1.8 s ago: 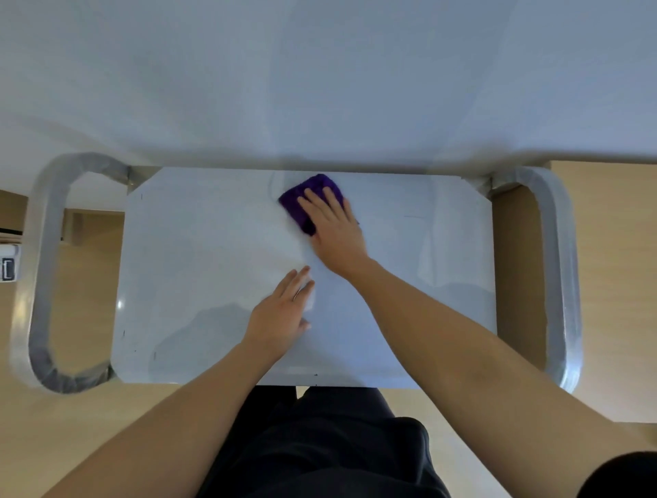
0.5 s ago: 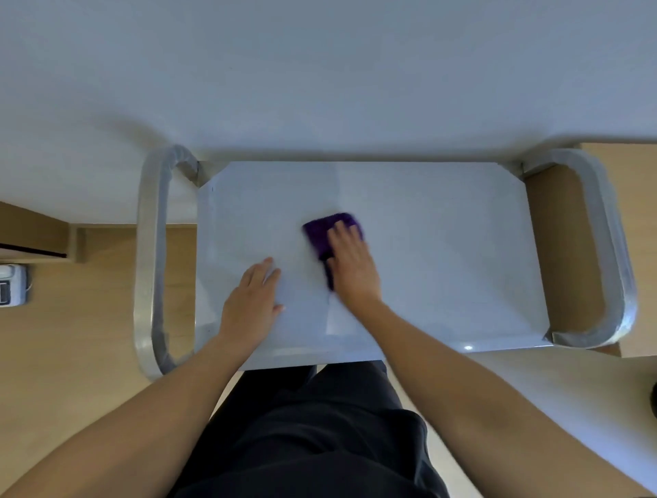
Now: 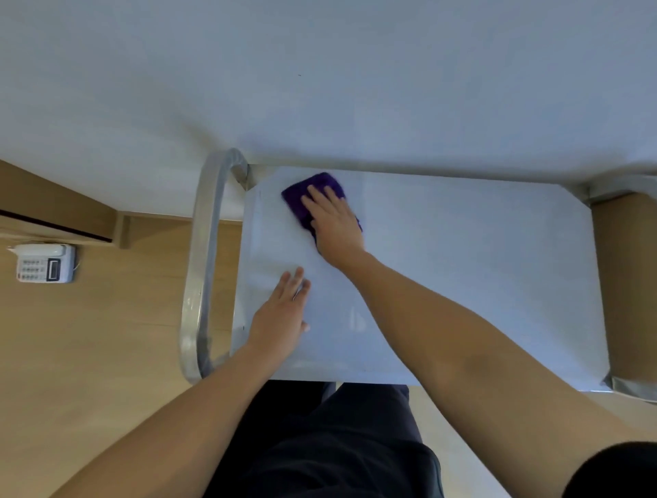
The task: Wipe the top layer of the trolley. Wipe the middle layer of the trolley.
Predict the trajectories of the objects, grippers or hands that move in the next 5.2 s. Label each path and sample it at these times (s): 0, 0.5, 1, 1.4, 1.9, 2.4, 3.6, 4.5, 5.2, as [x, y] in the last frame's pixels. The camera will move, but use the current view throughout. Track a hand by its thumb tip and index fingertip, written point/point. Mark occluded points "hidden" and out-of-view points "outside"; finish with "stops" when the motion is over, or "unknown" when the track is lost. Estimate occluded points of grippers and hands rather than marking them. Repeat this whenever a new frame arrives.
purple cleaning cloth: [316, 200] [441, 190] [283, 183] [271, 250] [291, 322] [355, 240] [356, 311] [347, 451] outside
left hand: [307, 319]/[307, 276] [308, 319]/[309, 278] [308, 320]/[307, 279] [302, 324]/[298, 289] [322, 382]/[299, 355] [350, 388]/[321, 363] [327, 398]/[324, 367] [305, 482]/[310, 456] outside
right hand: [320, 222]/[311, 194] [428, 202]/[444, 176] [292, 203]/[278, 176] [293, 274]/[259, 251] [316, 335]/[280, 330] [358, 264]/[342, 239] [351, 340]/[358, 315] [347, 461]/[343, 435] outside/[341, 487]

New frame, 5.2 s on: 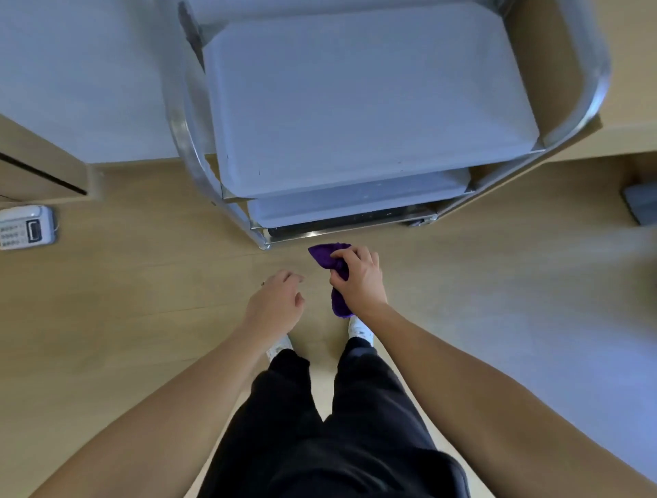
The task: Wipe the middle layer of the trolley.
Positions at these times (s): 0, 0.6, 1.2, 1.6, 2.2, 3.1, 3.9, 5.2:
purple cleaning cloth: [336, 269] [318, 217] [301, 192] [304, 182] [288, 188] [296, 189] [319, 195] [385, 178]
left hand: [297, 291]/[301, 276] [284, 248]/[287, 232] [271, 226]/[276, 220] [269, 227]/[270, 222] [265, 228]/[268, 223] [267, 239]/[270, 225] [306, 233]/[307, 219] [355, 225]/[349, 204]
right hand: [334, 272]/[334, 255] [315, 220]/[318, 207] [290, 198]/[294, 184] [304, 189]/[303, 174] [292, 193]/[286, 182] [303, 195]/[297, 180] [327, 201]/[320, 188] [391, 186]/[386, 173]

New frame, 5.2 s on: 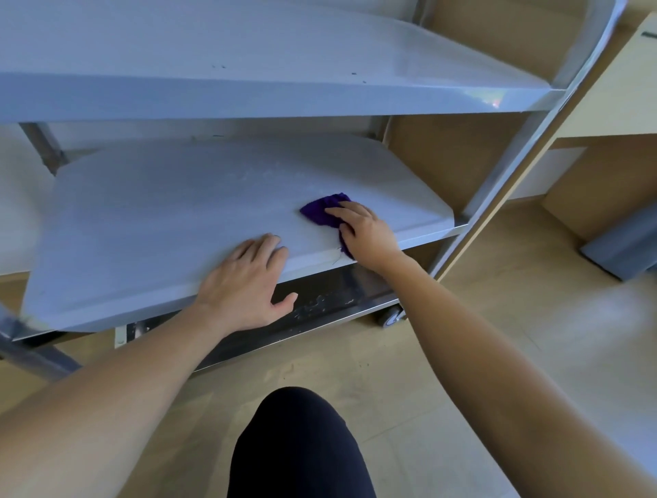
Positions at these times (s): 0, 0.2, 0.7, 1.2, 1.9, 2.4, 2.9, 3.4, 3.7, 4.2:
purple cleaning cloth: [332, 214] [411, 204] [328, 206] [344, 190] [387, 179] [381, 171] [287, 172] [254, 181] [331, 166] [349, 148]
left hand: [293, 294]/[275, 259] [295, 295]/[276, 258] [294, 295]/[276, 259] [290, 295]/[274, 260] [295, 277]/[305, 241] [289, 280]/[304, 239] [287, 280]/[305, 238] [285, 282]/[304, 240] [284, 281]/[301, 240] [276, 286]/[296, 245]
right hand: [345, 223]/[331, 208] [413, 215]/[407, 196] [342, 214]/[327, 199] [344, 200]/[337, 181] [379, 190]/[377, 170] [375, 186]/[376, 164] [299, 179]/[287, 164] [264, 186]/[247, 173] [335, 175]/[330, 157] [350, 160]/[345, 145]

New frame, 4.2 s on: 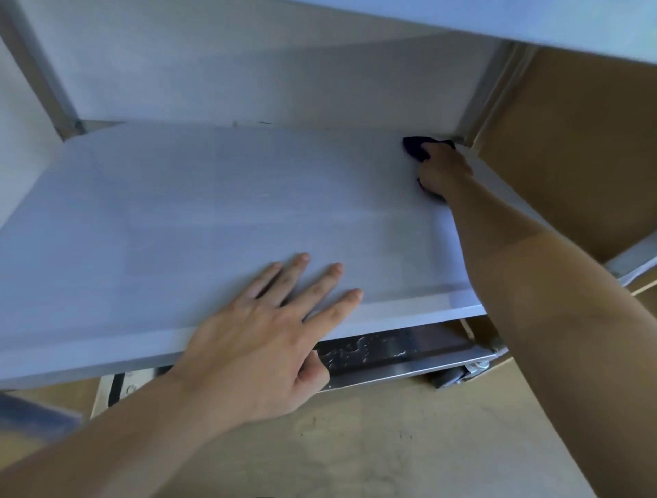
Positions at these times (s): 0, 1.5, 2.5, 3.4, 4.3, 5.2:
purple cleaning cloth: [428, 154] [383, 140] [434, 161] [442, 140] [499, 192] [420, 170]
left hand: [306, 352]/[344, 290] [408, 257]/[424, 241] [411, 258]/[428, 238] [414, 253]/[433, 228] [410, 251]/[427, 232] [412, 255]/[426, 236]
right hand: [428, 170]/[423, 149] [390, 152]/[379, 135] [448, 168]/[434, 152] [436, 152]/[449, 127] [509, 200]/[509, 178] [437, 177]/[424, 159]

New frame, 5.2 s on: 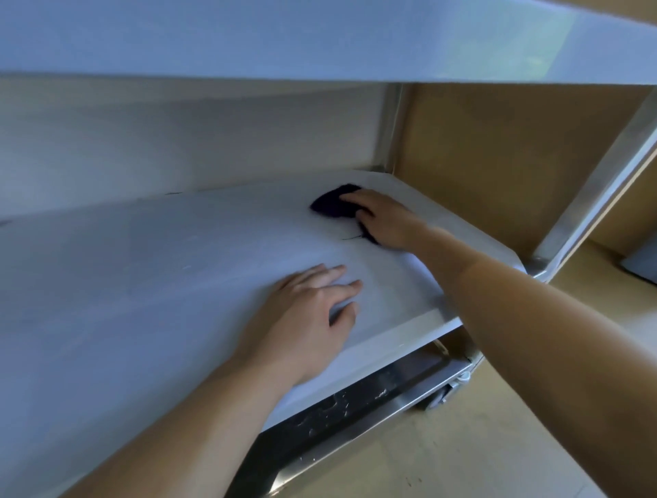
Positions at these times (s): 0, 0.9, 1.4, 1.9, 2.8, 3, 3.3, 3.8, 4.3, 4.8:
purple cleaning cloth: [345, 205] [318, 224] [316, 225] [253, 230] [107, 262] [155, 276] [168, 266] [192, 283] [270, 218] [144, 242]
left hand: [357, 297]/[366, 272] [355, 298]/[359, 277] [236, 313]/[244, 307] [14, 386]/[27, 365] [4, 377]/[24, 354] [4, 374]/[24, 351] [8, 370]/[29, 349] [8, 370]/[28, 347] [14, 366]/[33, 344] [20, 363]/[41, 344]
right hand: [362, 209]/[345, 194] [333, 232]/[309, 217] [332, 231]/[310, 216] [254, 249]/[240, 221] [115, 277]/[93, 257] [169, 291]/[143, 273] [144, 273]/[157, 261] [231, 228]/[230, 218] [251, 227]/[269, 205] [140, 246]/[127, 223]

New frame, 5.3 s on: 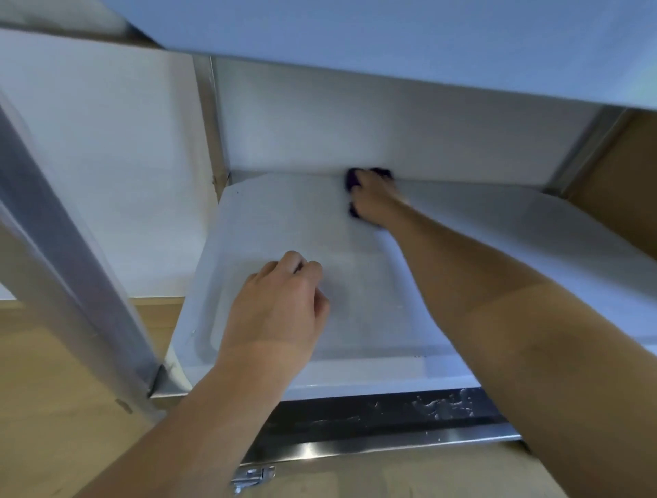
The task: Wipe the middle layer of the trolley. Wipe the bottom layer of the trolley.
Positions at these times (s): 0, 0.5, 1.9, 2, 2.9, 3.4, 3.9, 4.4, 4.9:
purple cleaning cloth: [366, 187] [417, 228] [281, 201] [336, 192] [313, 218] [296, 243] [343, 281] [354, 430] [276, 422]
left hand: [316, 282]/[319, 275] [313, 282]/[311, 275] [240, 304]/[262, 274] [241, 304]/[265, 276] [248, 302]/[266, 273] [239, 294]/[259, 278] [243, 293]/[270, 285] [195, 488]/outside [241, 497]/[245, 469]
right hand: [357, 201]/[358, 190] [411, 227]/[408, 209] [281, 199]/[273, 189] [326, 194]/[321, 192] [320, 223]/[304, 204] [297, 254]/[287, 223] [337, 293]/[334, 263] [352, 487]/[343, 431] [275, 445]/[273, 408]

